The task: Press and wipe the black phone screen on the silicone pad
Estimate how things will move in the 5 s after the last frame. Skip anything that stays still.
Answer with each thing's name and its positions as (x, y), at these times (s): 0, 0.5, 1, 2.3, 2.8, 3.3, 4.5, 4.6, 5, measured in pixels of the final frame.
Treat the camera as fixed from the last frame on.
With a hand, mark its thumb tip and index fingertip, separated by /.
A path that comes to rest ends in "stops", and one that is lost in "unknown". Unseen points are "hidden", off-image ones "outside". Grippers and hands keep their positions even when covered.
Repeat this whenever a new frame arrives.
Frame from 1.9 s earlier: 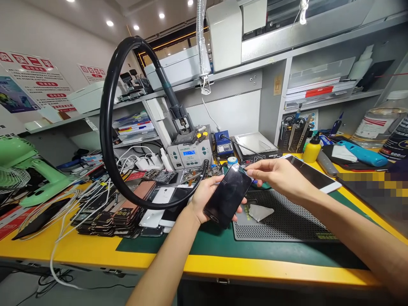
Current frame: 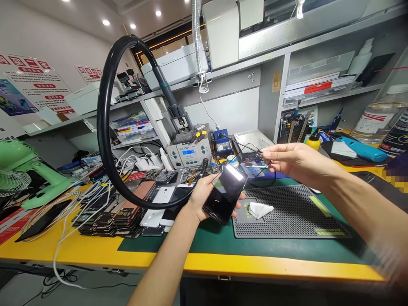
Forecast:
black smartphone: (225, 195) (223, 194) (233, 195) (242, 212) stops
black-rimmed screen protector: (241, 176) (245, 166) (244, 167) (239, 173) (238, 179) (242, 184) (242, 164) stops
left hand: (221, 175)/(242, 185) (220, 174)/(233, 181) (221, 174)/(233, 177) (226, 194)/(217, 192) (235, 199)/(226, 202) (231, 173)/(255, 185) (234, 156)/(222, 152) (231, 155)/(226, 153) (228, 157)/(227, 158)
right hand: (261, 156)/(262, 155) (266, 151)/(268, 149) (266, 152)/(268, 149) (267, 155)/(265, 154) (267, 156)/(264, 156) (268, 160)/(264, 160) (244, 173)/(234, 167) (249, 165)/(237, 166) (258, 153)/(242, 165)

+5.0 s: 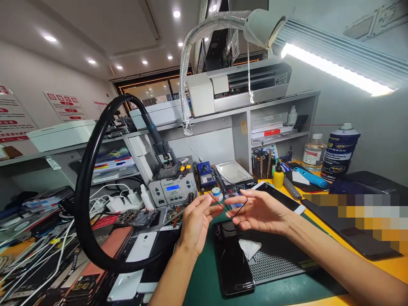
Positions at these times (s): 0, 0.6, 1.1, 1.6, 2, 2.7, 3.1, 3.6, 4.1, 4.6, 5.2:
black-rimmed screen protector: (226, 205) (223, 201) (230, 199) (252, 159) (250, 159) hidden hidden hidden hidden hidden hidden
right hand: (239, 192)/(227, 203) (239, 193)/(237, 200) (241, 195)/(244, 202) (265, 168)/(266, 174) (258, 168)/(261, 164) (257, 174)/(260, 170) (256, 175)/(259, 171) unknown

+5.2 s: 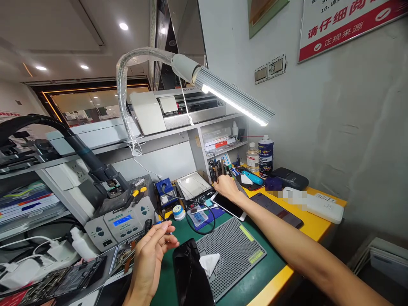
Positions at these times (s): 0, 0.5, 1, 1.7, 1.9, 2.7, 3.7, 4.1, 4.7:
clear screen protector: hidden hidden hidden hidden hidden (193, 186) (184, 228) (183, 227) (183, 235)
left hand: (168, 223)/(171, 222) (170, 224)/(171, 222) (165, 224)/(166, 223) (161, 223)/(165, 225) (161, 223)/(165, 225) (158, 222)/(164, 224) (162, 224)/(166, 220) (167, 222)/(167, 229) (182, 226)/(168, 227)

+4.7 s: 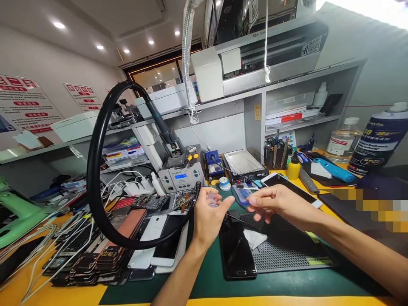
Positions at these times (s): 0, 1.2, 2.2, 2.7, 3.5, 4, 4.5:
clear screen protector: (232, 206) (227, 211) (231, 198) (234, 200) (231, 195) stops
left hand: (233, 198)/(218, 194) (213, 186)/(215, 197) (223, 189)/(227, 194) (224, 192)/(226, 195) (230, 196)/(233, 197) (227, 195)/(230, 200) (230, 197)/(233, 202)
right hand: (249, 202)/(249, 210) (249, 207)/(253, 216) (246, 198)/(243, 204) (248, 195)/(246, 201) (239, 198)/(253, 214) (245, 205)/(248, 219) (249, 208)/(249, 201)

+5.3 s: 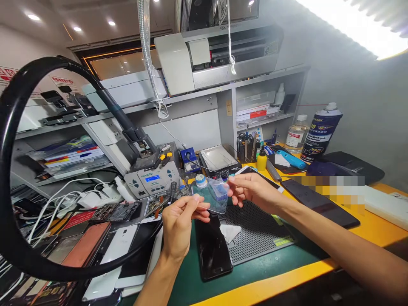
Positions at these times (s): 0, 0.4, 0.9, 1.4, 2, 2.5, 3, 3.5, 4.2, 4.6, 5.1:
clear screen protector: (207, 194) (208, 194) (205, 193) (205, 193) (206, 190) (202, 185) (235, 159) (239, 147) (245, 147) (246, 146) (246, 144)
white wiping cloth: (230, 231) (230, 231) (230, 231) (230, 231) (230, 231) (230, 231) (235, 236) (210, 187) (208, 186) hidden hidden
left hand: (200, 195)/(204, 201) (200, 195)/(203, 200) (197, 192)/(200, 197) (194, 193)/(198, 197) (200, 195)/(205, 198) (206, 198)/(211, 200) (227, 231)/(227, 227) (207, 192)/(208, 195) (207, 191)/(203, 184) (193, 227)/(214, 206) (210, 251)/(230, 241)
right hand: (228, 178)/(227, 190) (224, 184)/(227, 196) (218, 212)/(223, 223) (222, 201)/(225, 205) (222, 190)/(224, 206) (227, 185)/(216, 206) (243, 166)/(230, 175) (247, 160)/(236, 170) (250, 158)/(239, 168) (253, 157)/(241, 165) (253, 155)/(242, 165)

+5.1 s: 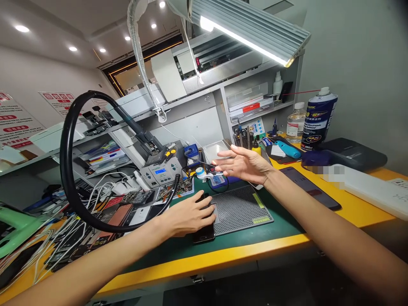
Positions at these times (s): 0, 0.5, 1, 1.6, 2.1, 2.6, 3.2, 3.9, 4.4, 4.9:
black smartphone: (204, 221) (216, 210) (221, 214) (214, 208) (210, 207) (216, 206) (216, 208) (211, 211) (210, 210) (213, 208)
clear screen protector: (222, 139) (223, 138) (215, 145) (215, 141) (217, 137) stops
left hand: (200, 224)/(216, 218) (214, 227)/(212, 206) (228, 231)/(217, 212) (223, 213)/(215, 209) (215, 206)/(212, 209) (220, 209)/(219, 205) (221, 213)/(223, 210) (213, 207)/(219, 217) (211, 201)/(220, 217) (217, 197)/(219, 218)
right hand: (228, 147)/(219, 156) (228, 147)/(220, 155) (230, 146)/(220, 155) (231, 143)/(221, 153) (235, 140)/(223, 150) stops

